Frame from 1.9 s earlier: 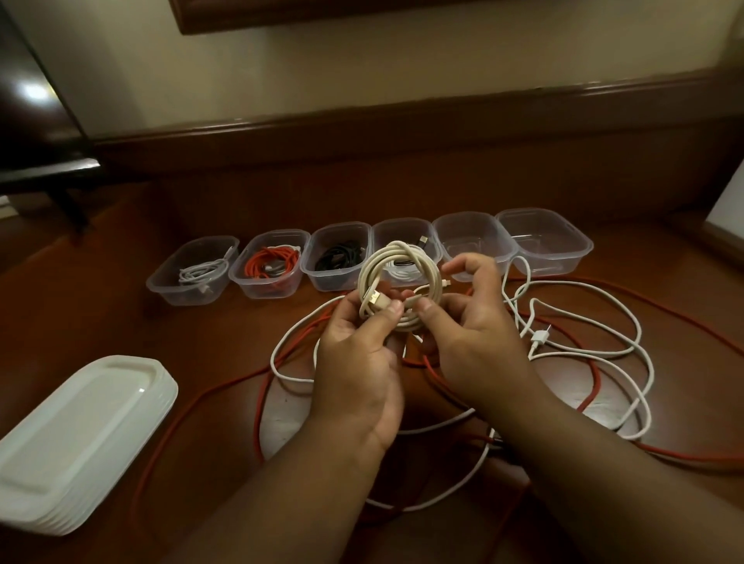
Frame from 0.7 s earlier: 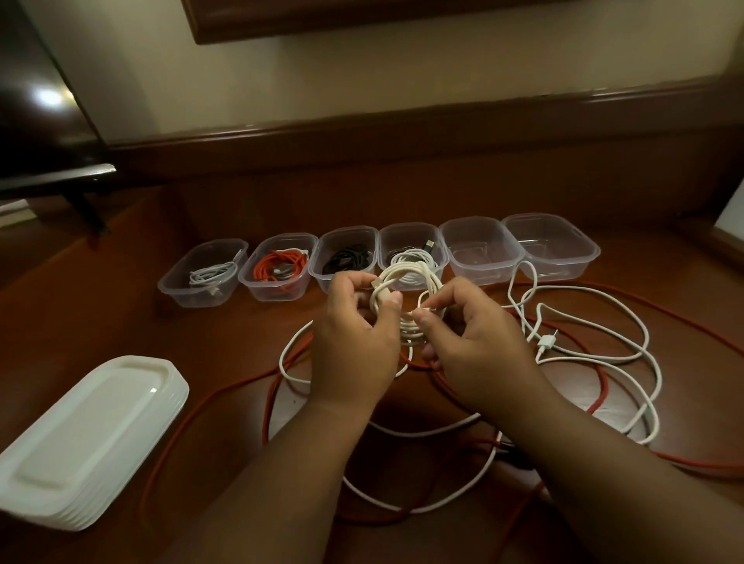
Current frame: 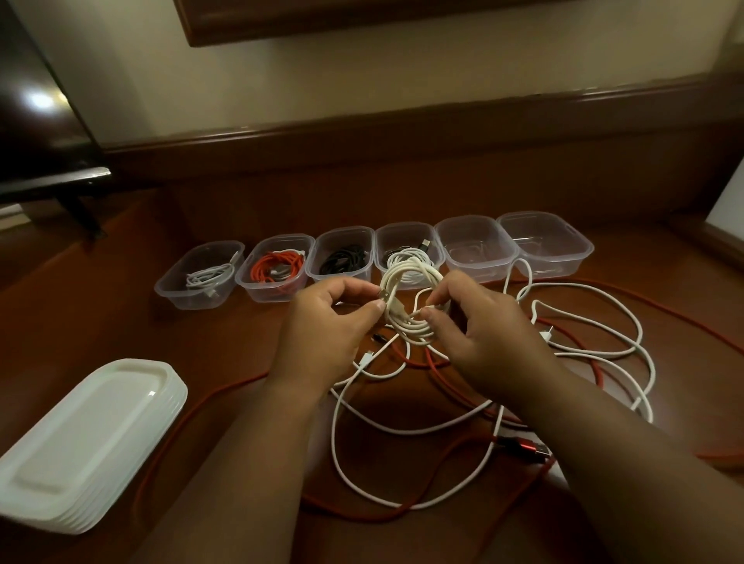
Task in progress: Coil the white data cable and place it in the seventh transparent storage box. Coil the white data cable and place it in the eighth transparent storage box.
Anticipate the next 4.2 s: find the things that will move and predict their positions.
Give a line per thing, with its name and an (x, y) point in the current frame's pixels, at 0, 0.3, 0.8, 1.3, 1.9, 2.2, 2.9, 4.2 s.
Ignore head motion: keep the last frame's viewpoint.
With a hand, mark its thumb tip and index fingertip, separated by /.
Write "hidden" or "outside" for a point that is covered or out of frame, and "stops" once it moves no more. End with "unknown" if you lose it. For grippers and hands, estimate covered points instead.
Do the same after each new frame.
cream-white data cable: (412, 301) (406, 302) (403, 308) (411, 308) (415, 323) (425, 311) (491, 220) (541, 271)
grayish-white data cable: (635, 345) (635, 345) (635, 345) (635, 345) (635, 345) (635, 345) (635, 345) (525, 271)
left hand: (379, 304)/(381, 292) (384, 305)/(381, 312) (373, 299)/(373, 309) (353, 292)/(373, 301) (358, 281)/(385, 296) (377, 264)/(392, 288) (480, 289)/(481, 252) (487, 305)/(482, 333)
right hand: (420, 314)/(424, 311) (416, 319)/(420, 318) (417, 318)/(419, 317) (434, 304)/(431, 303) (433, 305)/(422, 300) (440, 290)/(432, 275) (508, 207)/(502, 202) (600, 246)/(616, 293)

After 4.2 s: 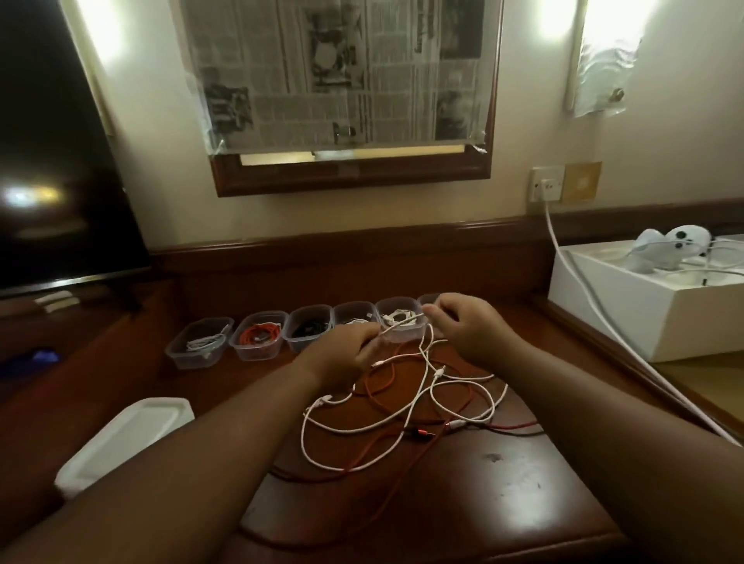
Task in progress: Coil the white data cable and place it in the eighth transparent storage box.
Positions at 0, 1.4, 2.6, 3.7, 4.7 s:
grayish-white data cable: (403, 322) (403, 269) (363, 360) (341, 369) (351, 367)
left hand: (384, 339)/(381, 353) (316, 311)/(341, 329) (258, 316)/(290, 304) (336, 390)/(353, 408) (337, 402)/(356, 402)
right hand: (424, 307)/(430, 327) (356, 331)/(341, 341) (386, 350)/(375, 364) (322, 327)/(312, 334) (328, 301)/(323, 337)

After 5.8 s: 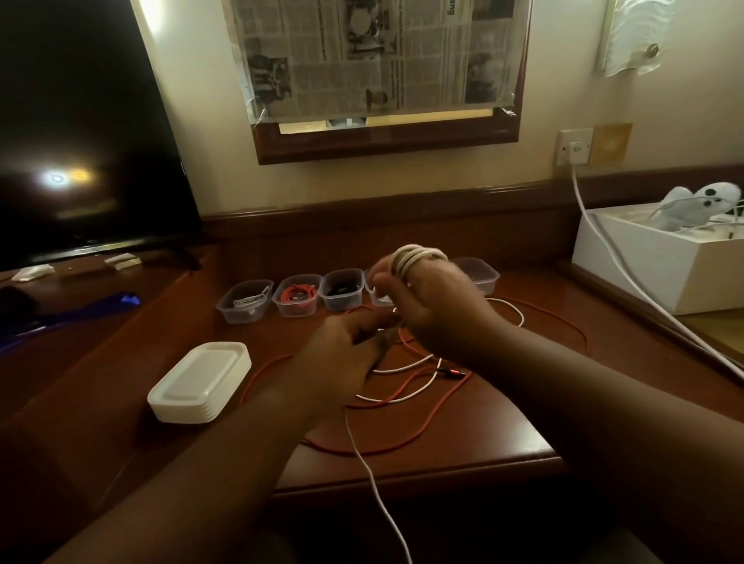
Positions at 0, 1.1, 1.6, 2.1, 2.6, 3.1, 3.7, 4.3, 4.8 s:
grayish-white data cable: (413, 265) (416, 300) (407, 322) (396, 323) (378, 310) (386, 300) (395, 311) (400, 299) (394, 301)
left hand: (394, 328)/(412, 317) (389, 335)/(389, 318) (397, 302)/(395, 326) (391, 290)/(381, 317) (353, 273)/(364, 313) (373, 271)/(380, 297) (384, 284)/(386, 307) (382, 293)/(394, 291) (397, 309)/(389, 289)
right hand: (379, 272)/(374, 287) (366, 302)/(402, 346) (394, 263)/(420, 349) (384, 270)/(385, 311) (385, 285)/(373, 289) (392, 282)/(374, 284) (398, 291)/(390, 306) (411, 280)/(404, 290) (400, 286)/(394, 297)

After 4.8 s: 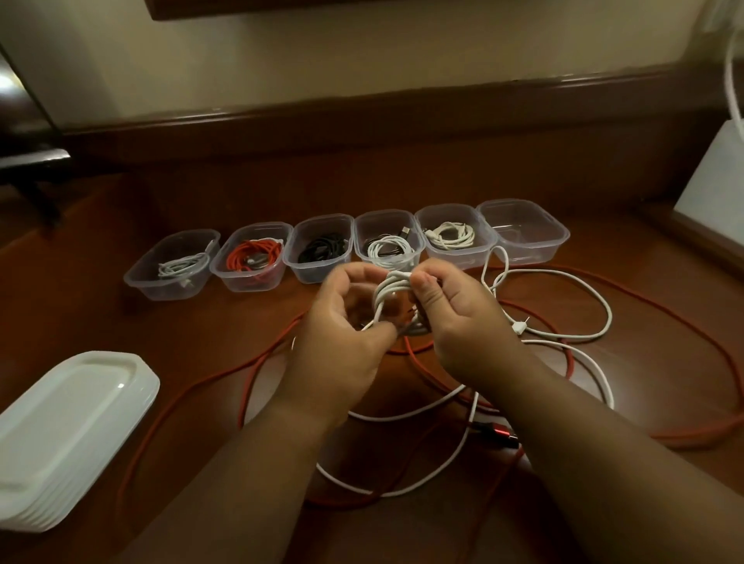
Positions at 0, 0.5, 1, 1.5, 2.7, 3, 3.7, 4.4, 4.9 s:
grayish-white data cable: (398, 301) (425, 282) (412, 286) (394, 294) (369, 300) (367, 317) (150, 243) (180, 255) (187, 257)
left hand: (403, 314)/(389, 278) (381, 287)/(396, 284) (382, 305)/(401, 289) (377, 293)/(390, 287) (342, 287)/(352, 257) (352, 307)/(366, 273) (124, 239)/(117, 237) (150, 257)/(150, 253) (173, 257)/(184, 249)
right hand: (411, 274)/(398, 295) (455, 244)/(437, 271) (445, 253)/(415, 272) (423, 268)/(410, 295) (407, 300)/(395, 302) (387, 298)/(383, 310) (247, 325)/(261, 294) (246, 355)/(254, 313) (247, 353)/(255, 312)

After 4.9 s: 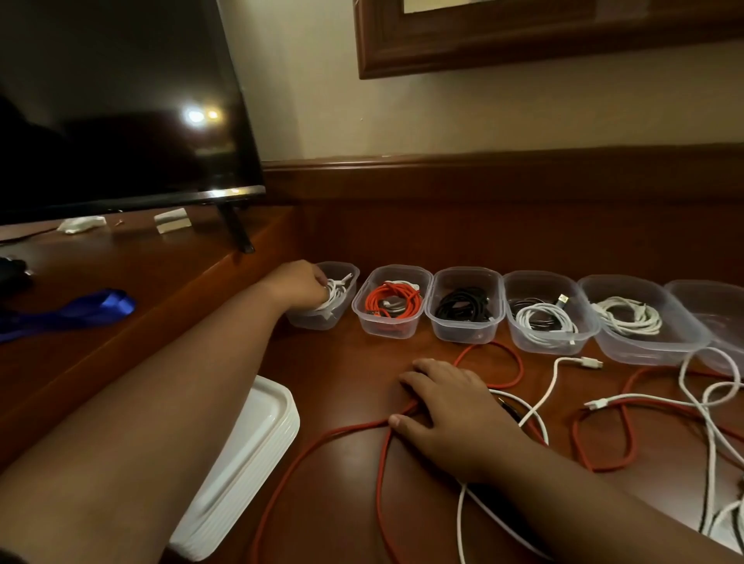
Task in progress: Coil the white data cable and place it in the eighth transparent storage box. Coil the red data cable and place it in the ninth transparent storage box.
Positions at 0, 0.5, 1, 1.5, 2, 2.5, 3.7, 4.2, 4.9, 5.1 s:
grayish-white data cable: (332, 292) (330, 294) (330, 293) (316, 307) stops
long red data cable: (405, 414) (405, 414) (405, 414) (448, 412) outside outside (701, 521) (741, 436) (565, 546) outside
left hand: (321, 290)/(329, 282) (327, 302)/(339, 281) (327, 284)/(320, 266) (424, 485)/(428, 475) outside (568, 540)/outside (558, 462)/(713, 563) (514, 511)/(537, 527) (420, 392)/(457, 384) (512, 502)/(571, 473)
right hand: (388, 414)/(394, 366) (388, 414)/(395, 365) (389, 401)/(395, 370) (489, 418)/(476, 408) outside outside outside unknown

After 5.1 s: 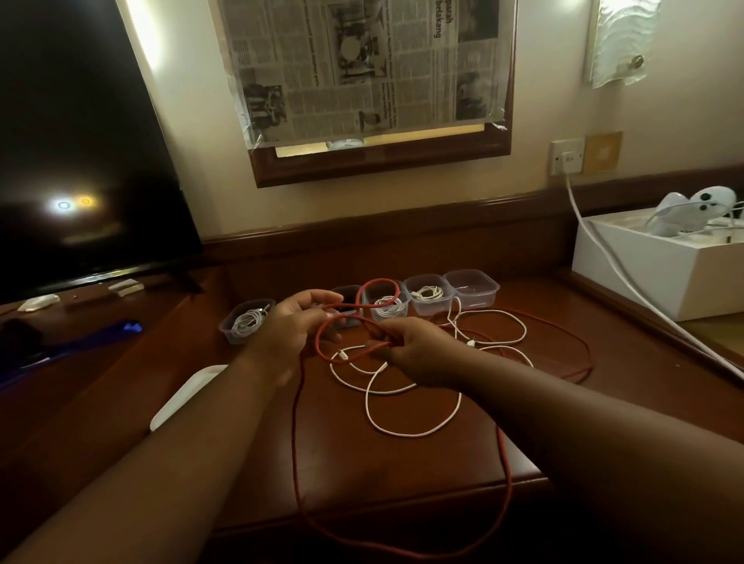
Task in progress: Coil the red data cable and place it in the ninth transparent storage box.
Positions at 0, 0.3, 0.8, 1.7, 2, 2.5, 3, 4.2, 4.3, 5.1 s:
long red data cable: (360, 320) (355, 315) (370, 331) (428, 298) (496, 275) (580, 242) (469, 299) (533, 268) (481, 314) (638, 236)
left hand: (331, 315)/(342, 300) (298, 293)/(318, 273) (360, 284)/(359, 278) (356, 275)/(375, 272) (489, 369)/(484, 359) (441, 374)/(443, 387) (405, 311)/(419, 313) (430, 342)/(439, 364) (423, 318)/(432, 335) (455, 369)/(455, 398)
right hand: (366, 344)/(362, 348) (376, 339)/(384, 360) (341, 363)/(353, 381) (422, 328)/(425, 350) (488, 229)/(470, 249) (555, 212)/(541, 238) (443, 320)/(444, 340) (489, 281)/(489, 299) (446, 362)/(450, 348) (604, 205)/(579, 235)

